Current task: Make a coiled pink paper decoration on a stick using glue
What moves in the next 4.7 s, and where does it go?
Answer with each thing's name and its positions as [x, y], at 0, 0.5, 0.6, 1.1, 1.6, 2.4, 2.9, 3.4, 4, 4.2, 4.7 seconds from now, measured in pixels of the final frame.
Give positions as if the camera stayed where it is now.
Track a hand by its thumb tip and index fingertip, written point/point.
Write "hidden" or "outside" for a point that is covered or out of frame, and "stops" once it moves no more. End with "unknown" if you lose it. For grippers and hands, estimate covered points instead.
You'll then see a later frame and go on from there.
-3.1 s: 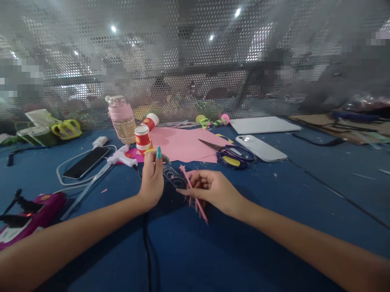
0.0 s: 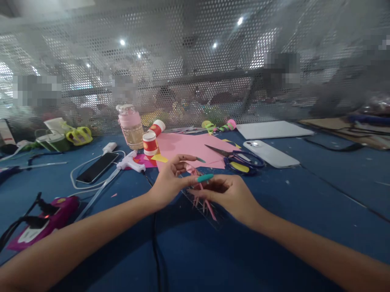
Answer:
pink stick: [204, 195] [205, 195] [204, 195] [202, 194] [202, 187] [201, 192] [195, 182] [192, 181] stops
coiled pink paper strip: hidden hidden hidden [193, 185] [190, 182] [189, 191] [184, 183] [180, 181] [184, 186] stops
left hand: [204, 178]/[196, 160] [205, 177]/[202, 157] [206, 178]/[203, 159] [204, 178]/[200, 160] [202, 174]/[199, 157] [199, 177]/[193, 178] [193, 169]/[188, 172] [192, 167]/[185, 172] [194, 171]/[191, 172] [193, 170]/[191, 172] [195, 172]/[190, 175]
right hand: [194, 195]/[196, 190] [193, 193]/[194, 190] [193, 194]/[194, 189] [192, 195]/[190, 191] [192, 193]/[194, 186] [194, 192]/[195, 195] [192, 189]/[195, 194] [189, 194]/[194, 192] [189, 190]/[194, 195] [192, 188]/[191, 197] [190, 200]/[199, 192]

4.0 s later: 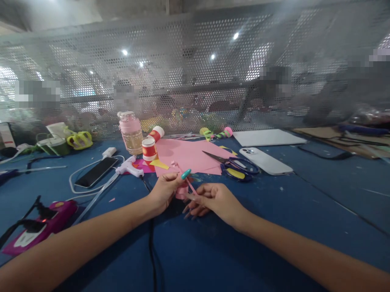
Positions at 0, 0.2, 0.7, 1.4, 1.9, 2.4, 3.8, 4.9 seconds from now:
pink stick: [190, 187] [189, 185] [189, 186] [189, 186] [190, 184] [189, 181] [190, 182] [188, 179]
coiled pink paper strip: [182, 191] [182, 191] [183, 191] [186, 192] [187, 190] [186, 184] stops
left hand: [191, 177]/[189, 178] [190, 176]/[188, 178] [192, 178]/[188, 181] [194, 180]/[189, 184] [193, 181]/[192, 184] [195, 183]/[189, 186] [195, 181]/[192, 184] [196, 183]/[193, 187]
right hand: [186, 195]/[191, 200] [189, 194]/[188, 203] [187, 205]/[196, 198] [186, 208]/[192, 199] [189, 198]/[185, 204] [187, 197]/[188, 200] [188, 199]/[191, 207] [188, 202]/[187, 201]

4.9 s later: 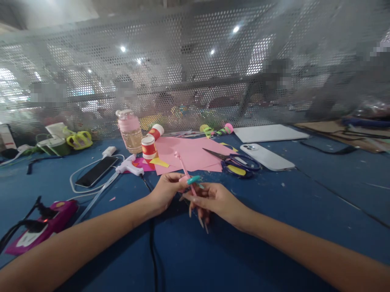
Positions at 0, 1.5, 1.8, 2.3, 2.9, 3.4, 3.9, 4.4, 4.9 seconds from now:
coiled pink paper strip: [185, 179] [190, 180] [192, 180] [192, 179] [191, 180] [192, 180] [192, 179] [192, 179] [194, 184]
left hand: [196, 181]/[193, 185] [197, 184]/[193, 185] [197, 185]/[194, 186] [198, 186]/[193, 184] [198, 187]/[192, 186] [198, 185]/[193, 183] [199, 187]/[195, 174] [196, 184]/[193, 168] [196, 182]/[197, 168]

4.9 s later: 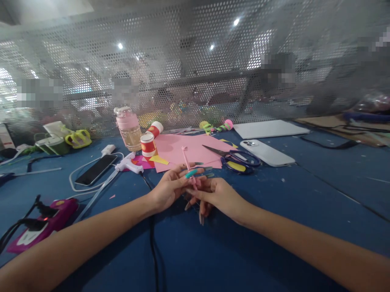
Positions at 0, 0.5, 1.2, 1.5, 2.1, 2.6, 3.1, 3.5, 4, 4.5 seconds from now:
pink stick: [190, 172] [189, 171] [186, 173] [186, 172] [186, 174] [184, 175] [184, 175] [185, 174] [193, 164] [192, 163]
coiled pink paper strip: [194, 181] [190, 175] [185, 171] [188, 179] [187, 179] [186, 179] [188, 179] [188, 179] [194, 167] [192, 167]
left hand: [195, 179]/[196, 165] [198, 185]/[197, 164] [195, 180]/[190, 167] [192, 172]/[191, 166] [186, 167]/[187, 164] [182, 164]/[184, 162] [180, 162]/[183, 159] [184, 165]/[184, 160] [200, 186]/[199, 175] [199, 181]/[199, 179]
right hand: [186, 190]/[190, 198] [188, 190]/[189, 197] [186, 192]/[189, 197] [185, 193]/[186, 198] [188, 192]/[186, 202] [188, 193]/[186, 206] [188, 193]/[186, 206] [188, 194]/[186, 205] [193, 187]/[191, 187] [189, 185]/[191, 186]

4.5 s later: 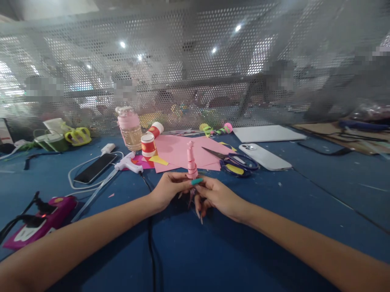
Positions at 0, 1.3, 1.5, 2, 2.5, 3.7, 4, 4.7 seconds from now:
pink stick: [192, 165] [175, 157] [176, 156] [177, 156] [177, 157] [181, 148] [178, 148] [189, 154]
coiled pink paper strip: [192, 168] [175, 156] [176, 155] [177, 156] [177, 157] [181, 151] [179, 151] [188, 160]
blue-handled scissors: [231, 160] [229, 155] [232, 152] [229, 155] stops
yellow paper circle: [235, 170] [235, 170] [235, 170] [228, 169] hidden hidden hidden [192, 185]
white hot glue gun: [128, 164] [128, 164] [128, 164] [128, 164] [128, 164] [128, 164] [122, 166] [201, 135]
left hand: [198, 182]/[198, 180] [187, 166]/[180, 170] [187, 166]/[181, 170] [188, 168]/[179, 171] [188, 167]/[180, 170] [195, 171]/[187, 176] [193, 173]/[185, 178] [184, 179]/[183, 179]
right hand: [188, 186]/[190, 187] [233, 164]/[236, 166] [232, 160]/[233, 157] [230, 172]/[232, 176] [233, 167]/[227, 168] unknown

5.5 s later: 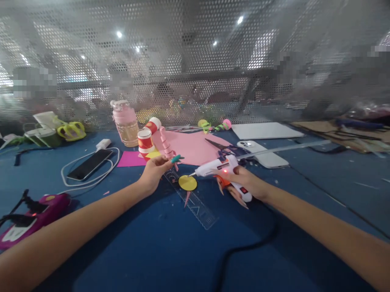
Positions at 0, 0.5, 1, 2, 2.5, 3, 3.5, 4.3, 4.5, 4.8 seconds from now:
pink stick: [168, 148] [172, 150] [179, 152] [181, 154] [181, 154] [181, 154] [181, 154] [118, 68] [103, 45] [121, 68]
coiled pink paper strip: [168, 149] [172, 152] [179, 155] [181, 157] [181, 157] [181, 157] [181, 156] [121, 77] [107, 59] [124, 77]
white hot glue gun: [224, 170] [224, 172] [224, 172] [224, 172] [222, 172] [222, 171] [224, 172] [149, 178] [113, 161] [114, 160]
left hand: [178, 160]/[176, 160] [179, 164]/[179, 161] [185, 169]/[180, 166] [183, 170]/[179, 169] [183, 170]/[179, 168] [182, 170]/[180, 168] [183, 170]/[179, 168] [137, 108]/[134, 110] [123, 103]/[123, 104] [138, 110]/[136, 114]
right hand: [215, 174]/[221, 187] [213, 176]/[224, 190] [212, 178]/[225, 191] [212, 177]/[224, 190] [212, 177]/[220, 189] [212, 177]/[218, 188] [213, 176]/[220, 188] [158, 183]/[159, 176] [120, 165]/[122, 159] unknown

